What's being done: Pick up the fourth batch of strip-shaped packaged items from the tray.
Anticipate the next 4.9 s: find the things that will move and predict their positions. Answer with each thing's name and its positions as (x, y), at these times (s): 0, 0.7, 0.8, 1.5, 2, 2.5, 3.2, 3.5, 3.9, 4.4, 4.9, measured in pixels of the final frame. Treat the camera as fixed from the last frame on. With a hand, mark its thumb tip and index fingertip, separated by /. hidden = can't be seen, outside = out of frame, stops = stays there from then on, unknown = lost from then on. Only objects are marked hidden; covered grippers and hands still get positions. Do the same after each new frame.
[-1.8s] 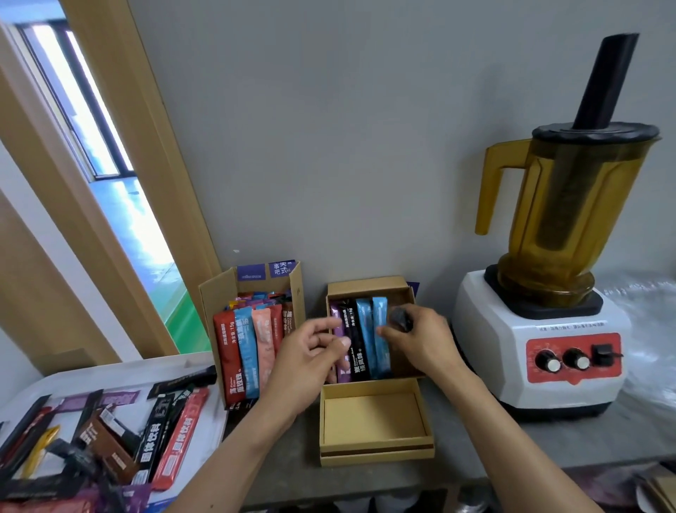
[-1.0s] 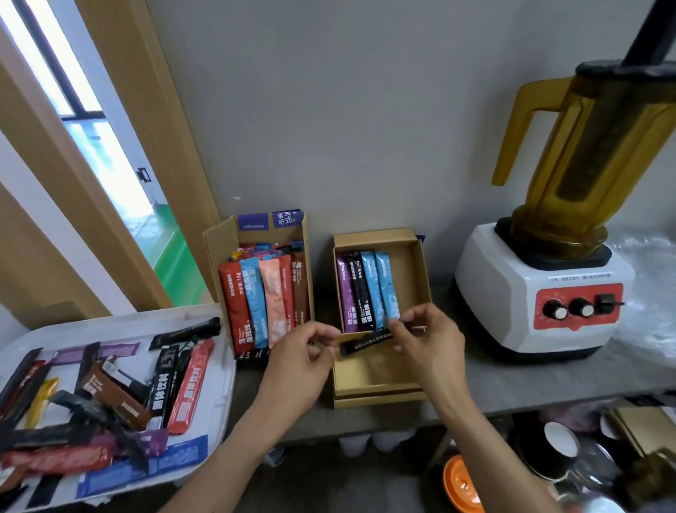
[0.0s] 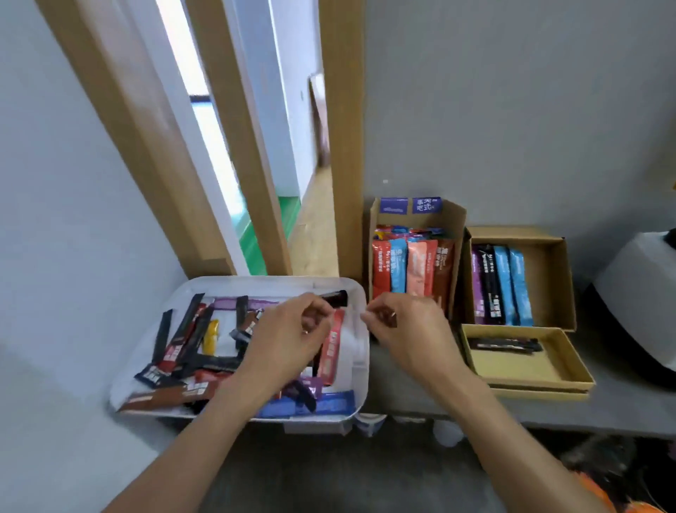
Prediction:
dark blue sachet: (306, 404) (306, 404) (306, 404) (306, 404) (306, 404) (306, 404) (306, 404) (327, 403) (287, 341) (156, 272) (169, 279)
bright purple sachet: (307, 387) (307, 387) (307, 387) (307, 387) (307, 387) (307, 387) (288, 361) (316, 388) (276, 331) (135, 264) (160, 274)
red sachet: (242, 385) (242, 385) (242, 385) (242, 385) (255, 382) (258, 383) (257, 375) (289, 407) (235, 357) (121, 282) (140, 282)
green sachet: hidden hidden hidden hidden hidden (264, 348) (286, 327) (298, 320) (271, 267) (269, 349) (264, 306)
coral pink sachet: (331, 347) (302, 334) (298, 332) (269, 318) (288, 291) (282, 282) (303, 293) (315, 277) (299, 226) (278, 243) (260, 257)
wide black sachet: hidden hidden hidden (280, 321) (300, 296) (295, 287) (315, 277) (324, 272) (306, 232) (286, 246) (268, 258)
brown sachet: (271, 342) (271, 342) (271, 342) (271, 342) (271, 342) (279, 312) (309, 325) (326, 317) (301, 275) hidden hidden
brown sachet: hidden hidden hidden hidden hidden hidden hidden hidden hidden (255, 356) (267, 316)
brown sachet: (169, 397) (226, 382) (230, 382) hidden hidden hidden hidden hidden (279, 371) hidden hidden
left hand: (333, 318)/(335, 310) (228, 401)/(231, 374) (233, 400)/(236, 376) (183, 373)/(185, 373) (240, 390)/(248, 365) (261, 391)/(270, 358) (269, 383)/(274, 344) (292, 395)/(306, 364) (253, 360)/(262, 334) (151, 282)/(163, 277) (179, 291)/(172, 288)
right hand: (361, 316)/(367, 307) (304, 337)/(312, 343) (299, 343)/(309, 343) (265, 355)/(281, 330) (295, 319)/(300, 305) (277, 319)/(289, 306) (293, 316)/(307, 312) (300, 298)/(314, 300) (283, 244)/(284, 248) (255, 335)/(267, 323) (250, 299)/(269, 288)

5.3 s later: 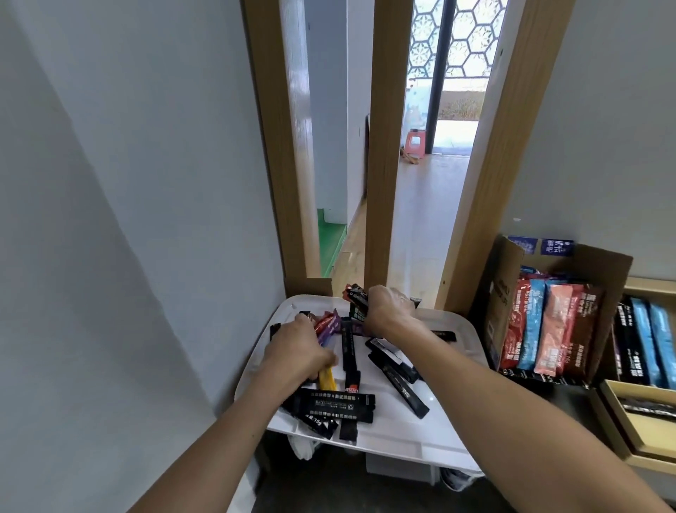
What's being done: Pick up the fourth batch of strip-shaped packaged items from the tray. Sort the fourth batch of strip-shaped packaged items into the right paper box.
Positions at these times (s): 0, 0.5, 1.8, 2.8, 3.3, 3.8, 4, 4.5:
dark blue sachet: hidden hidden (606, 249) outside outside outside outside outside
yellow sachet: (326, 376) (337, 342) outside outside outside outside outside outside
bright purple sachet: (327, 326) (322, 301) (588, 274) outside outside outside outside outside
red sachet: (290, 297) (310, 302) (565, 274) (663, 299) (664, 308) (666, 316) (666, 320) (664, 307)
mauve purple sachet: (366, 322) (382, 309) outside hidden hidden hidden hidden outside
left hand: (338, 363)/(310, 338) (332, 326)/(316, 314) (641, 312)/(615, 300) outside outside outside outside outside
right hand: (371, 324)/(372, 314) (412, 313)/(413, 300) outside outside outside outside outside outside

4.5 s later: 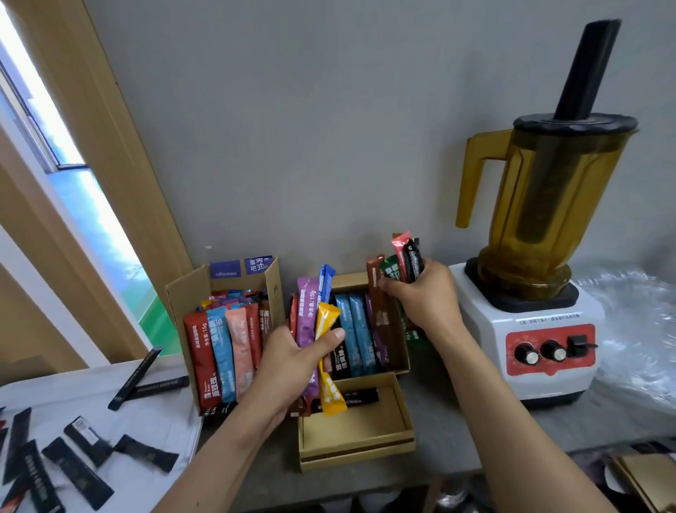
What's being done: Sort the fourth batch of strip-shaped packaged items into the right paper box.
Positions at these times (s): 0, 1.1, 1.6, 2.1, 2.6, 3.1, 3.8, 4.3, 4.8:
dark blue sachet: (325, 288) (308, 288) (305, 253) (292, 266) (338, 289) (319, 294) (298, 269) (341, 249) (327, 279)
yellow sachet: (327, 359) (316, 360) (314, 326) (302, 341) (340, 360) (322, 367) (322, 340) (335, 316) (335, 349)
bright purple sachet: (307, 323) (290, 322) (289, 291) (276, 303) (319, 322) (302, 328) (289, 309) (325, 283) (313, 312)
red sachet: (294, 315) (276, 318) (274, 292) (262, 307) (307, 318) (288, 324) (276, 308) (313, 285) (301, 312)
green sachet: (393, 271) (355, 305) (356, 328) (331, 333) (336, 334) (343, 335) stops
coral pink sachet: (401, 252) (412, 256) (385, 281) (348, 282) (371, 268) (385, 261) (403, 298) (371, 303) (390, 312)
wide black sachet: (414, 259) (418, 271) (398, 289) (362, 287) (377, 281) (395, 277) (414, 289) (379, 303) (402, 292)
brown sachet: hidden (401, 260) (377, 291) (369, 295) (361, 299) (353, 303) (357, 288) (364, 333) (350, 333)
brown sachet: (380, 307) (392, 342) stops
left hand: (341, 330)/(332, 338) (332, 333)/(321, 340) (329, 302)/(310, 298) (310, 310)/(298, 326) (363, 343)/(344, 325) (338, 348)/(326, 338) (328, 310)/(322, 326) (349, 300)/(332, 279) (349, 333)/(340, 322)
right hand: (378, 279)/(389, 271) (366, 273)/(378, 270) (364, 333)/(368, 312) (329, 313)/(342, 307) (343, 276)/(340, 290) (358, 278)/(366, 281) (376, 285)/(377, 283) (356, 332)/(361, 318) (380, 274)/(366, 300)

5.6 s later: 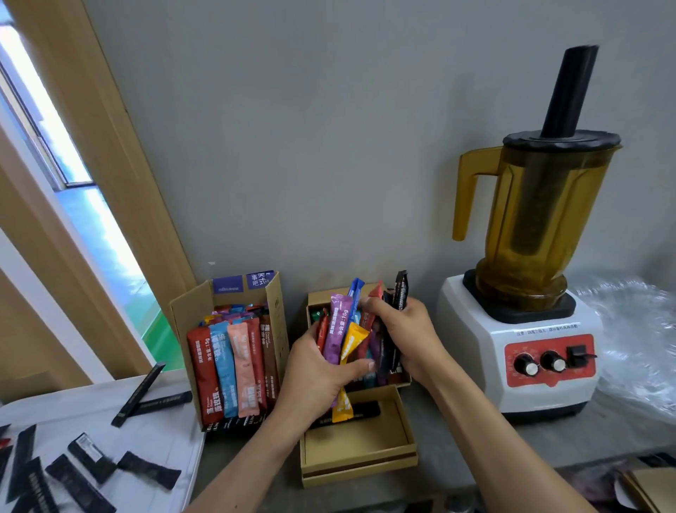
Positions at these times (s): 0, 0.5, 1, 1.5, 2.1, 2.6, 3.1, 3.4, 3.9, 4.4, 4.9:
dark blue sachet: (354, 299) (340, 304) (329, 305) (298, 282) (308, 296) (335, 304) (294, 310) (307, 319) (286, 295) (305, 289) (317, 318)
yellow sachet: (346, 370) (336, 376) (330, 378) (315, 355) (317, 371) (339, 383) (311, 386) (315, 400) (302, 373) (316, 367) (309, 399)
bright purple sachet: (337, 332) (322, 336) (312, 336) (285, 318) (293, 333) (317, 342) (278, 349) (288, 359) (269, 336) (288, 328) (295, 351)
red sachet: (322, 333) (309, 333) (299, 334) (273, 318) (280, 332) (304, 340) (265, 349) (271, 358) (272, 344) (273, 331) (279, 353)
coral pink sachet: (371, 312) (354, 327) (352, 328) (351, 313) (369, 337) (355, 354) stops
wide black sachet: (399, 298) (402, 296) (401, 298) (422, 305) (391, 293) (405, 290) (407, 334) (409, 346) (391, 347) (379, 357) (406, 346)
slim black sachet: hidden hidden hidden hidden hidden (363, 337) (349, 351) (351, 375) (354, 374) (350, 395) (357, 372)
left hand: (375, 363)/(349, 326) (353, 358)/(338, 344) (347, 358)/(331, 350) (321, 323)/(312, 342) (326, 347)/(318, 348) (361, 359)/(345, 351) (323, 363)/(310, 371) (341, 392)/(319, 360) (318, 350)/(301, 357) (334, 346)/(316, 332) (329, 373)/(313, 369)
right hand: (361, 299)/(362, 305) (361, 303)/(366, 298) (370, 286)/(367, 297) (388, 303)/(387, 290) (356, 313)/(371, 295) (367, 283)/(382, 305) (383, 320)/(377, 304) (383, 335)/(377, 316) (361, 354)/(355, 358) (353, 394)/(349, 361) (372, 346)/(370, 344)

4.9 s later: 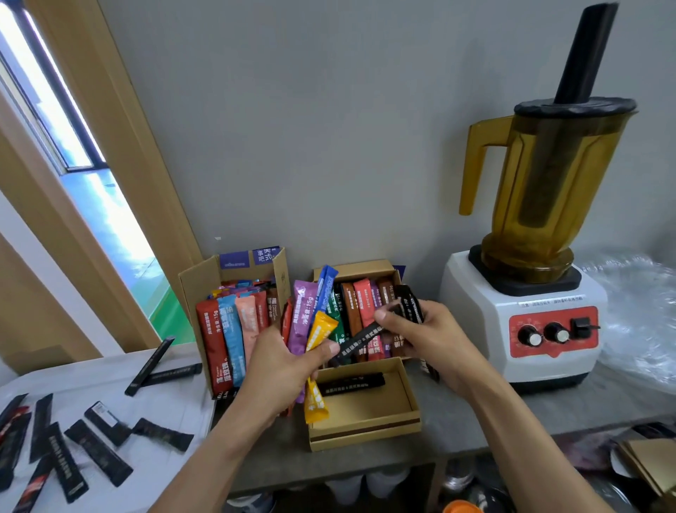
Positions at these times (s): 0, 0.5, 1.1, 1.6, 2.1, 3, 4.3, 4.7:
dark blue sachet: (324, 290) (298, 278) (317, 282) (345, 280) (343, 285) (322, 251) (326, 292) (339, 300)
yellow sachet: (317, 367) (309, 354) (323, 360) (346, 365) (342, 368) (337, 340) (382, 295) (382, 315)
bright purple sachet: (302, 322) (282, 315) (298, 320) (324, 320) (319, 325) (301, 298) (301, 299) (309, 306)
red sachet: (287, 323) (269, 319) (285, 321) (311, 319) (306, 324) (289, 299) (287, 302) (293, 309)
wide black sachet: (412, 315) (366, 356) (393, 321) (387, 307) (381, 311) (401, 334) stops
slim black sachet: (365, 334) (363, 357) (359, 386) stops
left hand: (336, 343)/(320, 339) (322, 323)/(309, 337) (341, 337)/(331, 340) (367, 345)/(355, 340) (360, 345)/(345, 337) (332, 294)/(329, 296) (329, 296)/(327, 299) (344, 312)/(333, 307)
right hand: (378, 316)/(376, 315) (350, 381)/(357, 358) (400, 281)/(375, 288) (404, 277)/(371, 266) (395, 279)/(387, 270) (353, 337)/(363, 341) (383, 299)/(385, 299) (379, 314)/(382, 311)

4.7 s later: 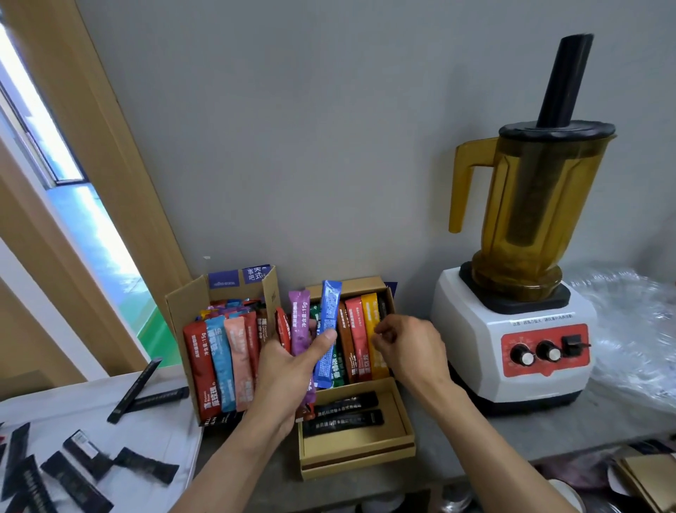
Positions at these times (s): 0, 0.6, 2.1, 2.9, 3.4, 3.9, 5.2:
dark blue sachet: (327, 330) (354, 317) (335, 332) stops
yellow sachet: (374, 335) (378, 354) stops
bright purple sachet: (300, 328) (315, 343) (302, 335) (342, 311) (353, 337) (361, 350) (361, 350)
red sachet: (283, 331) (298, 342) (285, 329) (303, 342) (301, 360) (332, 363) (349, 309)
brown sachet: hidden hidden hidden (313, 331) (305, 333) (324, 339) (306, 346)
left hand: (335, 333)/(324, 329) (343, 361)/(337, 346) (310, 311)/(318, 330) (351, 351)/(336, 334) (301, 335)/(313, 327) (354, 344)/(339, 323) (351, 347)/(340, 332)
right hand: (372, 333)/(375, 331) (373, 276)/(362, 295) (335, 346)/(339, 338) (343, 293)/(353, 285) (349, 334)/(362, 318) (334, 300)/(342, 306) (353, 300)/(354, 291)

